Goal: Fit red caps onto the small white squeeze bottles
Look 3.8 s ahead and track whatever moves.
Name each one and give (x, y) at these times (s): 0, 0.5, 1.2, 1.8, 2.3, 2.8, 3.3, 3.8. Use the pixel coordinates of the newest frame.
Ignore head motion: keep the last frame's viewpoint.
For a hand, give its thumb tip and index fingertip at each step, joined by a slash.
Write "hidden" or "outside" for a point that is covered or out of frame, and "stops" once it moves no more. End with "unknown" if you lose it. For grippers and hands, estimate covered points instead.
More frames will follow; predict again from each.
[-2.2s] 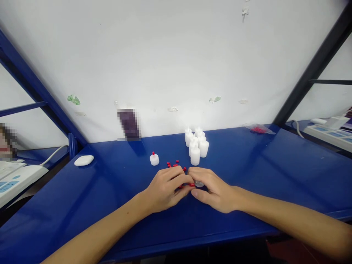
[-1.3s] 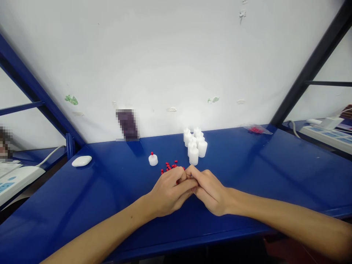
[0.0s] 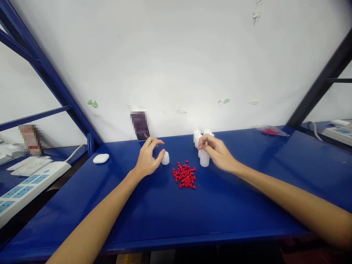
white plastic nozzle top: (205, 152) (208, 159) (209, 162) (208, 160) (207, 157) (168, 151) (167, 148) (167, 148)
white plastic nozzle top: hidden hidden hidden hidden hidden (213, 165) (205, 167) (206, 164)
small red cap: hidden hidden hidden hidden (203, 151) (166, 146) (165, 143) (165, 143)
left hand: (164, 151)/(165, 147) (194, 169)/(195, 168) (195, 158)/(197, 161) (215, 162)/(215, 160) (198, 151)/(202, 151) (167, 148)/(168, 145) (188, 160)/(191, 158) (191, 165)/(194, 166)
right hand: (204, 147)/(201, 147) (205, 159)/(201, 161) (208, 164)/(205, 167) (212, 160)/(211, 175) (209, 156)/(208, 171) (205, 162)/(208, 171) (202, 157)/(198, 169) (204, 154)/(202, 167)

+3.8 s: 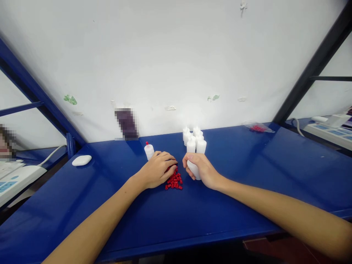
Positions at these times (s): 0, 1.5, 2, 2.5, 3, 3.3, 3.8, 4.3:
white plastic nozzle top: (191, 164) hidden (150, 139) (148, 146) stops
left hand: (176, 166)/(179, 166) (185, 170)/(191, 170) (147, 139)/(148, 141) (146, 139)/(143, 139) (162, 162)/(168, 159) (163, 162)/(166, 163) (179, 171)/(181, 170) (182, 173)/(184, 174)
right hand: (187, 154)/(186, 168) (180, 165)/(189, 177) (184, 159)/(184, 169) (184, 161)/(183, 172) (183, 161)/(179, 170) (182, 161)/(178, 170) (180, 174)/(188, 173) (182, 171)/(190, 178)

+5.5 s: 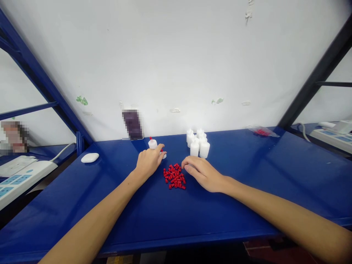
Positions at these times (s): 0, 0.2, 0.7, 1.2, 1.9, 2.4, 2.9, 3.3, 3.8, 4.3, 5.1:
white plastic nozzle top: hidden hidden (198, 166) (193, 169) (173, 153) (164, 148) hidden hidden hidden hidden hidden
left hand: (165, 153)/(163, 148) (169, 159)/(171, 158) (169, 164)/(170, 166) (188, 170)/(192, 169) (169, 153)/(173, 151) (161, 150)/(165, 149) (165, 154)/(169, 153) (173, 164)/(174, 166) (171, 167)/(177, 170) (182, 167)/(188, 165) (191, 177)/(196, 176)
right hand: (185, 165)/(184, 171) (185, 164)/(189, 175) (187, 167)/(195, 173) (188, 163)/(187, 171) (187, 163)/(183, 160) (185, 165)/(184, 167) (187, 163)/(184, 167) (185, 164)/(184, 173) (185, 164)/(184, 173) (191, 172)/(182, 158) (191, 175)/(182, 166)

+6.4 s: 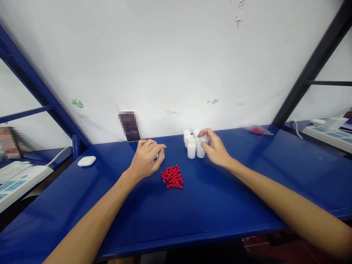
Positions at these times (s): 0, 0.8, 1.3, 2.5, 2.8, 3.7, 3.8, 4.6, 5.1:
white plastic nozzle top: (202, 143) (202, 144) (198, 157) (187, 167) (189, 166) (160, 142) (160, 144) (159, 148) (159, 148)
stack of white nozzle tops: (201, 150) (201, 151) (197, 168) (191, 169) stops
left hand: (162, 151)/(166, 149) (169, 163)/(174, 162) (173, 165)/(178, 165) (183, 163)/(188, 163) (184, 165)/(190, 163) (158, 139)/(158, 137) (157, 141)/(157, 139) (170, 164)/(172, 166) (174, 165)/(174, 168)
right hand: (204, 144)/(200, 137) (203, 149)/(198, 143) (190, 153)/(187, 156) (178, 173)/(177, 172) (182, 170)/(182, 173) (183, 158)/(181, 165) (183, 159)/(181, 165) (183, 160)/(180, 167) (182, 159)/(180, 168)

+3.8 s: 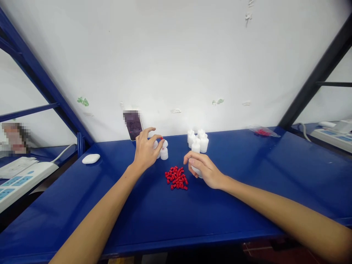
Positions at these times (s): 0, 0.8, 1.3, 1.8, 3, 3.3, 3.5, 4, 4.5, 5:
white plastic nozzle top: hidden (191, 165) (192, 165) (192, 164) (181, 154) (179, 151) (163, 140) (163, 144) stops
small red cap: hidden hidden hidden hidden hidden (174, 148) (160, 137) stops
left hand: (162, 140)/(161, 139) (174, 165)/(176, 166) (178, 166)/(178, 169) (179, 156)/(186, 151) (191, 168)/(198, 166) (175, 152)/(178, 148) (161, 140)/(162, 136) (162, 142)/(162, 136) (181, 169)/(183, 169) (185, 169)/(187, 166)
right hand: (188, 159)/(185, 166) (189, 161)/(185, 168) (188, 159)/(185, 169) (189, 156)/(186, 167) (190, 164)/(189, 171) (190, 159)/(190, 170) (189, 161)/(191, 172) (184, 169)/(193, 173) (190, 158)/(189, 168) (192, 156)/(191, 167)

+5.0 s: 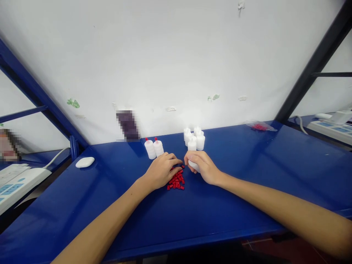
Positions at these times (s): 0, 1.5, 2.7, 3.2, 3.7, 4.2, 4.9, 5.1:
white plastic nozzle top: (192, 164) hidden hidden (156, 167) (160, 164) (160, 159) (152, 154) hidden
small red cap: hidden hidden hidden (155, 161) (158, 159) (158, 154) hidden hidden
left hand: (181, 168)/(184, 165) (191, 164)/(190, 164) (190, 170)/(193, 169) (159, 163)/(156, 164) (162, 162)/(164, 160) (161, 159)/(159, 158) (156, 152)/(148, 161) (166, 160)/(168, 161)
right hand: (187, 155)/(187, 166) (185, 160)/(189, 172) (185, 166)/(188, 171) (181, 164)/(181, 165) (181, 168)/(182, 171) (180, 169)/(184, 174) (182, 162)/(190, 174) (182, 163)/(190, 174)

